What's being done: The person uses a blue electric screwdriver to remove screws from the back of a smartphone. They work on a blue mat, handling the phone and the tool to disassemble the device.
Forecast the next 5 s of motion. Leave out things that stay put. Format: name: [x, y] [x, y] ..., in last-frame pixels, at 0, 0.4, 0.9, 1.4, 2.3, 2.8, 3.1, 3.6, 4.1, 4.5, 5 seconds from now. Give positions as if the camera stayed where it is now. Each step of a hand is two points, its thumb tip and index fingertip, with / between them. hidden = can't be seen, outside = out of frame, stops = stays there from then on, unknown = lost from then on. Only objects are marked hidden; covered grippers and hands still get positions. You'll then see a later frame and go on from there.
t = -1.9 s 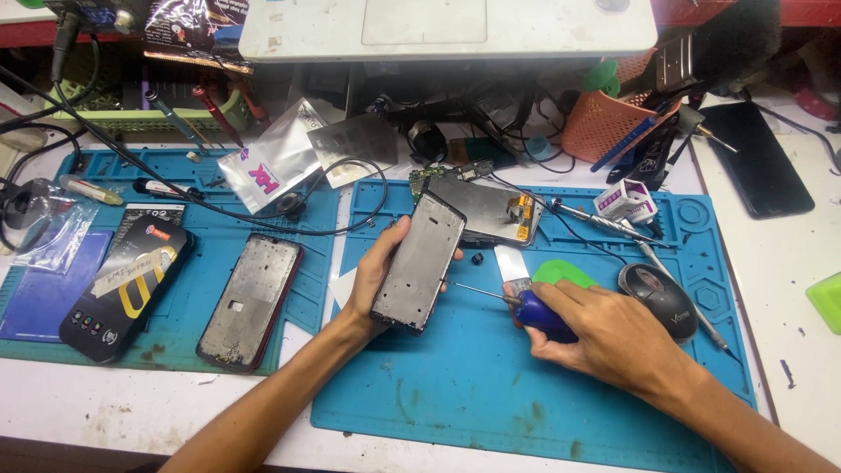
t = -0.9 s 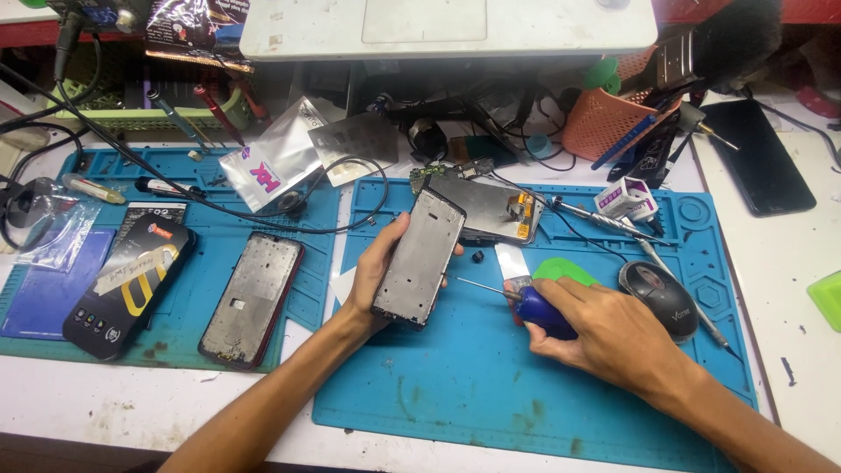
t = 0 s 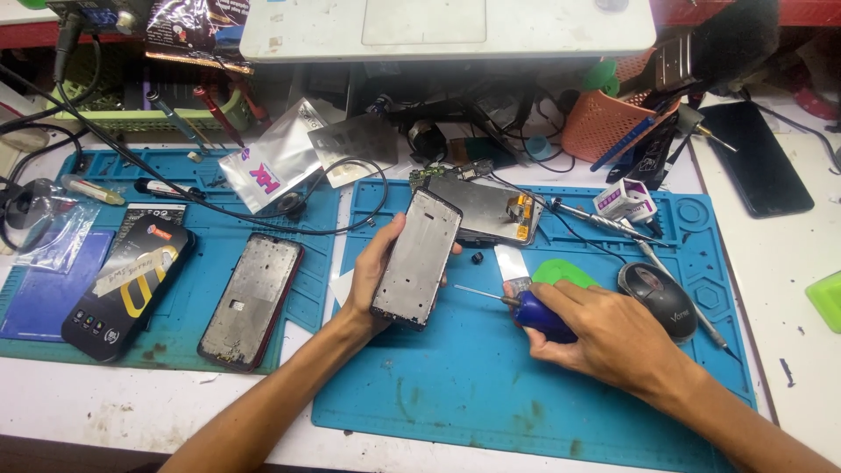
blue electric screwdriver: [548, 317] [545, 324] [547, 315] [558, 331] stops
black-edged phone frame with silver plate: [418, 258] [417, 255] [418, 257] [447, 290] [506, 365] stops
left hand: [398, 214]/[445, 218] [397, 213]/[446, 215] [400, 213]/[447, 217] [443, 244]/[461, 271] [472, 293]/[474, 288] [451, 283]/[453, 283] [452, 287]/[449, 292] [445, 284]/[450, 289] [461, 302]/[459, 295] [455, 300]/[468, 293] [443, 298]/[468, 268]
right hand: [530, 342]/[526, 291] [527, 350]/[525, 299] [528, 341]/[530, 286] [533, 345]/[510, 323] [528, 332]/[524, 342] [532, 334]/[517, 334] stops

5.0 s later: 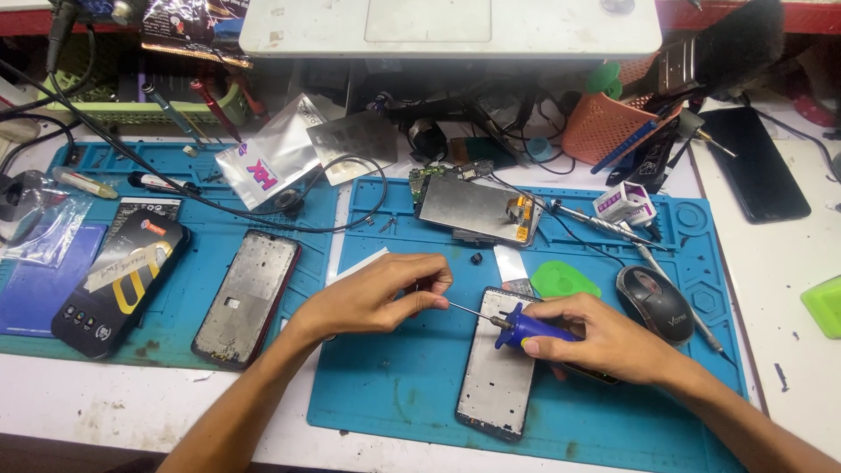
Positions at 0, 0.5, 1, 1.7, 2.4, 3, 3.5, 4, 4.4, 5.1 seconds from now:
left hand: [441, 298]/[467, 269] [450, 338]/[450, 287] [450, 306]/[460, 299] [431, 297]/[456, 280] [431, 257]/[423, 259] [446, 284]/[454, 285] [447, 287]/[454, 289] [439, 285]/[452, 290] [452, 299]/[462, 285] [442, 296]/[451, 299]
right hand: [524, 343]/[510, 340] [526, 341]/[512, 342] [523, 344]/[518, 351] [524, 341]/[516, 345] [530, 330]/[530, 351] [530, 329]/[523, 343] [526, 331]/[519, 343] [525, 332]/[518, 342] [527, 331]/[522, 341] [528, 337]/[511, 330]

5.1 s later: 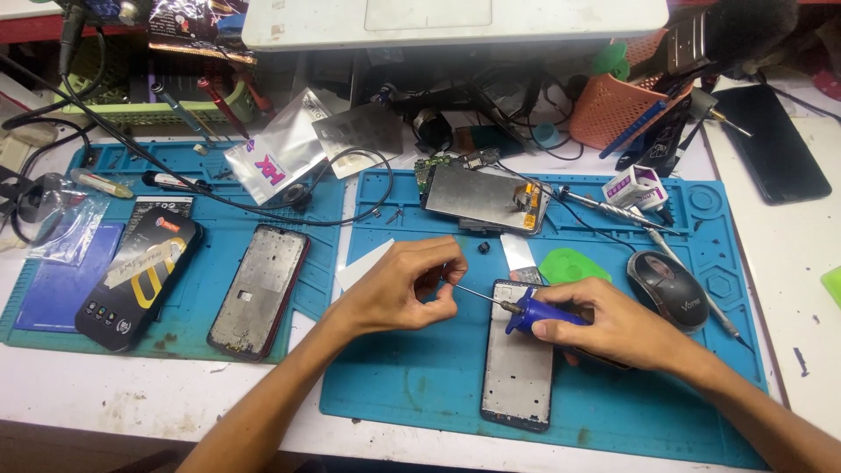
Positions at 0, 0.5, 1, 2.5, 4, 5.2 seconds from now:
blue electric screwdriver: [559, 321] [556, 321] [559, 320] [558, 322] [538, 285] [462, 309]
left hand: [448, 285]/[457, 287] [446, 282]/[452, 284] [450, 290]/[457, 282] [442, 287]/[463, 271] [469, 260]/[493, 235] [483, 269]/[501, 259]
right hand: [536, 324]/[520, 318] [533, 322]/[525, 327] [536, 325]/[525, 327] [531, 328]/[525, 333] [547, 328]/[525, 260] [683, 243]/[676, 243]

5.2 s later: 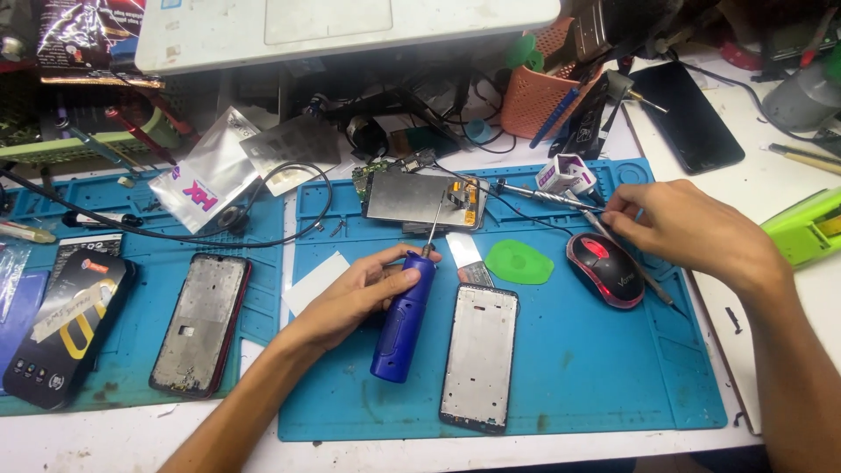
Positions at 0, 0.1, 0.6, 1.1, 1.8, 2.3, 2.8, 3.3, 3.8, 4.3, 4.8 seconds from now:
blue electric screwdriver: [405, 315] [405, 315] [400, 317] [386, 320] [386, 321] [386, 321] [383, 315] [380, 311] [377, 309] [371, 257] [377, 268]
slim metal scalpel: [643, 269] [643, 269] [643, 269] hidden hidden hidden [653, 207] [689, 204] [536, 264] [509, 286] [557, 279]
silver precision screwdriver: [549, 197] [549, 197] [560, 204] [575, 198] [570, 207] [571, 213] stops
left hand: [418, 273]/[441, 259] [419, 273]/[440, 261] [418, 278]/[438, 264] [422, 280]/[439, 277] [422, 282]/[440, 277] [420, 283]/[440, 276] [425, 291]/[434, 262] [405, 275]/[414, 267] [383, 271]/[441, 269] [380, 301]/[431, 229] [425, 283]/[424, 238]
right hand: [611, 223]/[607, 224] [592, 233]/[606, 229] [603, 238]/[606, 228] [617, 216]/[611, 185] [617, 211]/[612, 200] [631, 220]/[612, 202] [622, 197]/[622, 183] [615, 190]/[581, 178] [500, 278]/[489, 241] [488, 269]/[477, 258] [508, 250]/[499, 227]

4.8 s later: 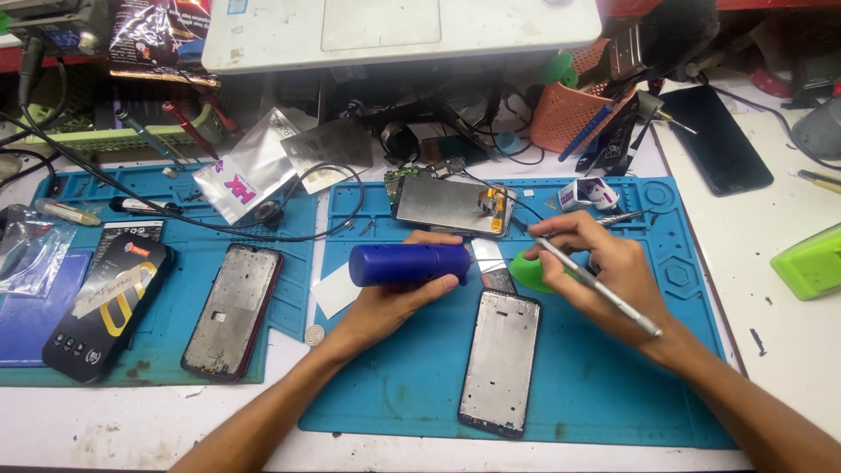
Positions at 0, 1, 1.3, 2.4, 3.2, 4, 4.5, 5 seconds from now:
blue electric screwdriver: [410, 264] [421, 280] [422, 282] [382, 265] [400, 266] [412, 281] [413, 283] [388, 269]
slim metal scalpel: [591, 281] [518, 252] [522, 241] [576, 203] [564, 227] [518, 248] [502, 258] [555, 214]
left hand: [456, 281]/[456, 239] [467, 290]/[467, 256] [467, 293]/[468, 258] [435, 278]/[434, 237] [455, 285]/[459, 249] [459, 288]/[462, 255] [458, 290]/[461, 258] [446, 289]/[448, 251]
right hand: [538, 254]/[530, 231] [511, 259]/[501, 257] [511, 255]/[503, 254] [535, 229]/[528, 228] [528, 248]/[518, 237] [507, 252]/[500, 254] [503, 253]/[498, 260] [524, 233]/[518, 229]

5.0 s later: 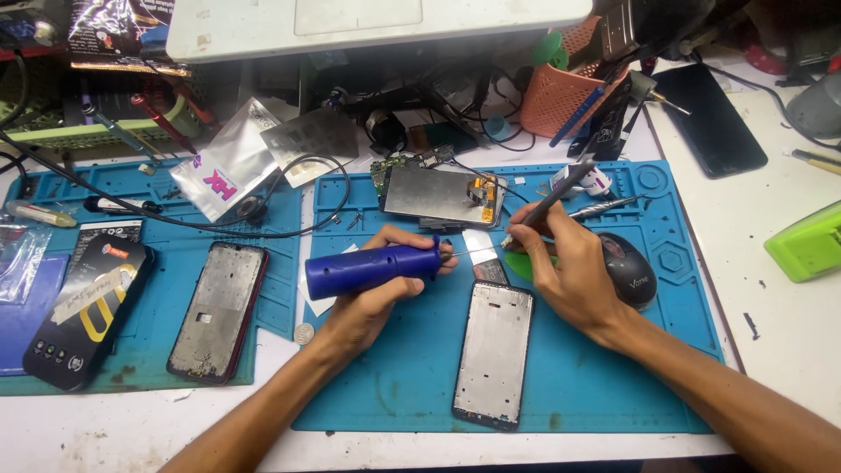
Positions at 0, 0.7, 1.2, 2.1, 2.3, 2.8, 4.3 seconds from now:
blue electric screwdriver: [374, 268] [393, 276] [401, 286] [408, 302] [415, 305] [359, 326] [491, 306]
slim metal scalpel: [545, 205] [536, 223] [510, 241] [488, 261] [488, 260] [525, 221] [540, 223]
left hand: [434, 287]/[436, 247] [446, 286]/[450, 251] [451, 292]/[455, 257] [455, 300]/[465, 273] [459, 302]/[472, 275] [427, 317]/[428, 280] [433, 281]/[447, 245]
right hand: [514, 225]/[508, 221] [510, 239]/[503, 232] [498, 247]/[489, 246] [495, 252]/[486, 257] [496, 254]/[488, 263] [510, 246]/[500, 238] [490, 346]/[470, 285]

